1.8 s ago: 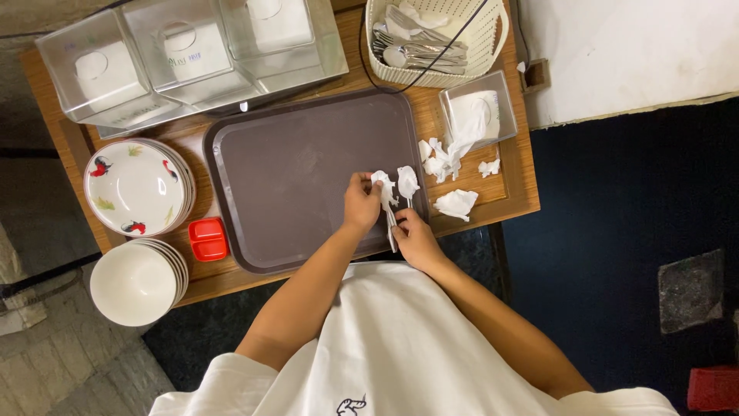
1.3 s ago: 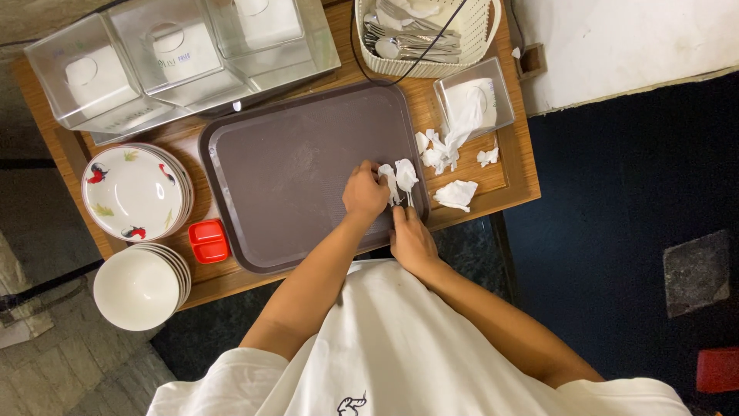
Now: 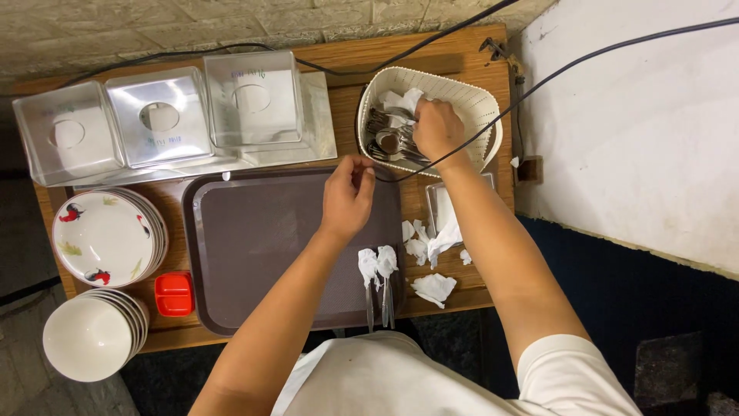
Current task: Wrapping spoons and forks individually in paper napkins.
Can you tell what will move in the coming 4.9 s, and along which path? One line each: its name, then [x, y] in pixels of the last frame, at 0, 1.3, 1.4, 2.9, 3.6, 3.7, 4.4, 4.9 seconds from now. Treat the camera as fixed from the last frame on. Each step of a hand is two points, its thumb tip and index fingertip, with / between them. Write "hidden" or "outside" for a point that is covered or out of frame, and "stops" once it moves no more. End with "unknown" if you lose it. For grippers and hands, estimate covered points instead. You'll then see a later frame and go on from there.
metal fork: hidden [363, 181] [363, 180] [274, 217] [259, 330] [254, 336] [241, 341] [242, 331]
white paper napkin: [401, 104] [401, 104] [393, 124] [447, 247] [261, 349] [256, 361] [238, 389] [246, 372]
left hand: [370, 169]/[367, 165] [338, 182]/[334, 181] [337, 183]/[334, 183] [249, 219]/[244, 207] [278, 308]/[279, 309] [272, 312]/[277, 309] [254, 337]/[269, 330] [256, 326]/[262, 322]
right hand: [421, 124]/[420, 114] [414, 168]/[433, 132] [414, 167]/[423, 143] [455, 239]/[470, 213] [301, 317]/[305, 294] [297, 324]/[304, 302] [286, 332]/[294, 305] [301, 309]/[302, 305]

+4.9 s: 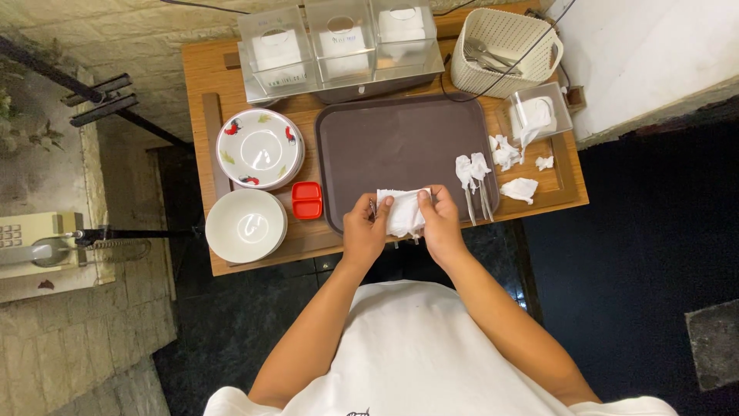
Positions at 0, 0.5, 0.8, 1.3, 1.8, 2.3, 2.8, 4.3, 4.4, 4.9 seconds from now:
metal fork: [372, 213] [358, 215] [368, 229] [394, 241] [388, 235] [393, 225] [409, 203] [436, 179] [433, 182] [411, 200]
white paper napkin: [403, 211] [402, 212] [413, 198] [403, 179] [390, 186] [426, 185] [563, 138] hidden [538, 62] [544, 89]
left hand: [391, 198]/[387, 206] [376, 196]/[373, 199] [362, 204]/[371, 204] [403, 215]/[395, 205] [399, 209]/[391, 202] [399, 197]/[390, 188] [412, 173]/[409, 179] [431, 151]/[430, 158] [428, 153]/[425, 160] [404, 171]/[403, 178]
right hand: [420, 191]/[418, 194] [419, 192]/[420, 192] [430, 181]/[430, 183] [432, 178]/[420, 176] [421, 182]/[407, 185] [451, 179]/[445, 178] [586, 114]/[579, 111] [497, 70]/[506, 71] [503, 77]/[503, 74] [494, 80]/[495, 76]

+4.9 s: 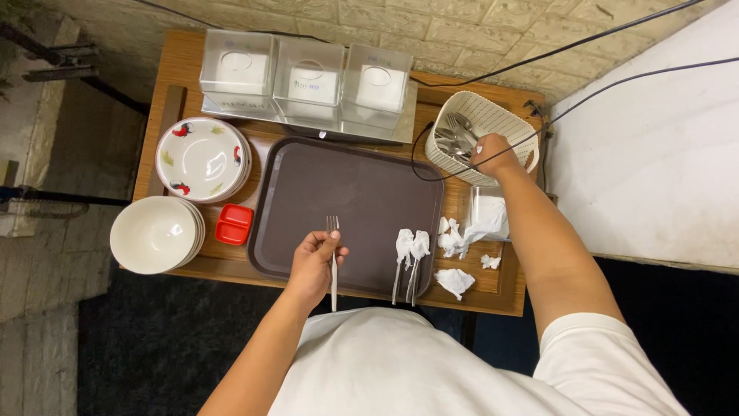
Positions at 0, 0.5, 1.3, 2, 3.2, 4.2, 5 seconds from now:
metal fork: [334, 262] [356, 256] [332, 270] [292, 289] [298, 298] [306, 297] [306, 315]
metal spoon: hidden [501, 183] [336, 270] [297, 289] [302, 297] [307, 299] [305, 317]
white paper napkin: [514, 187] [508, 220] [340, 309] [351, 253] [334, 261] [332, 276] [326, 282]
left hand: [336, 231]/[335, 237] [357, 229]/[356, 234] [337, 240]/[343, 244] [308, 269]/[318, 266] [315, 289]/[307, 247] [322, 285]/[326, 278] [298, 246]/[320, 251]
right hand: [474, 158]/[478, 154] [498, 195]/[502, 198] [329, 279]/[335, 283] [355, 250]/[364, 238] [344, 257]/[346, 248] [329, 275]/[341, 258] [328, 279]/[339, 262]

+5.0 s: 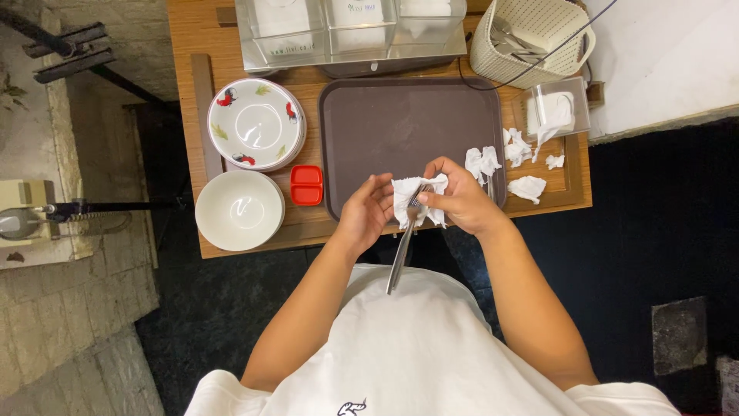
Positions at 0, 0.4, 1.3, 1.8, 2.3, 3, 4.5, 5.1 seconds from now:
metal fork: [405, 237] [402, 233] [399, 228] [408, 230] [410, 236] [411, 237] [420, 236] [417, 227]
metal spoon: [405, 239] [405, 234] [404, 227] [410, 230] [413, 236] [416, 237] [424, 237] [418, 228]
left hand: [371, 176]/[391, 178] [415, 203]/[422, 197] [409, 200]/[408, 193] [410, 198]/[407, 196] [411, 206]/[406, 190] [414, 211]/[410, 198] [411, 206]/[410, 207] [404, 196]/[404, 198]
right hand: [421, 196]/[426, 177] [421, 199]/[425, 181] [428, 198]/[430, 175] [423, 197]/[426, 180] [426, 202]/[427, 188] [421, 209]/[413, 193] [419, 201]/[418, 196] [415, 214]/[404, 220]

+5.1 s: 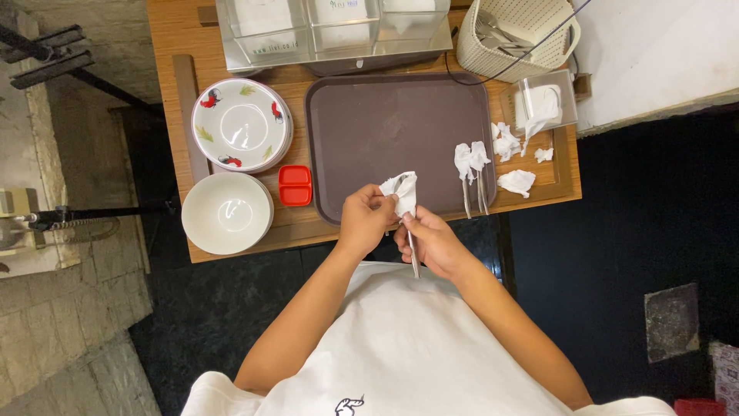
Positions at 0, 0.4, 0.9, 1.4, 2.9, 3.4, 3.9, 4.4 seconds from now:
metal fork: [409, 226] [412, 225] [409, 225] [409, 220] [452, 199] [465, 195] [470, 206] [480, 205]
white paper napkin: [401, 193] [397, 192] [392, 189] [399, 189] [425, 198] [439, 194] [447, 206] [451, 198]
left hand: [395, 196]/[395, 198] [392, 193]/[392, 195] [385, 189]/[387, 189] [394, 189]/[394, 191] [425, 189]/[424, 185] [438, 190]/[436, 184] [443, 206]/[438, 198] [422, 196]/[424, 170]
right hand: [406, 214]/[396, 220] [411, 209]/[404, 204] [413, 209]/[407, 214] [415, 206]/[406, 216] [453, 200]/[453, 203] [464, 198]/[456, 195] [460, 211]/[459, 208] [473, 202]/[472, 209]

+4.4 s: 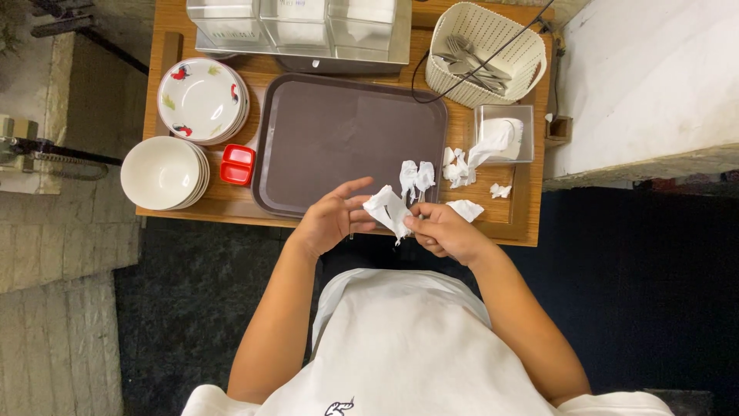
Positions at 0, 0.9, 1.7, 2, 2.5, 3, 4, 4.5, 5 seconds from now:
metal fork: [416, 223] [414, 223] [416, 226] [415, 228] [415, 239] [415, 240] [417, 243] stops
left hand: [349, 199]/[370, 179] [381, 202]/[392, 209] [388, 203]/[387, 203] [390, 201]/[385, 198] [387, 205]/[380, 205] [389, 208]/[384, 206] [385, 205]/[388, 191] [393, 223]/[399, 209] [389, 211]/[393, 202]
right hand: [408, 218]/[408, 226] [403, 217]/[405, 218] [402, 217]/[400, 218] [399, 219]/[398, 220] [392, 246]/[404, 202] [392, 222]/[400, 219] [392, 225]/[397, 227] [397, 216]/[402, 220] [403, 214]/[403, 217]

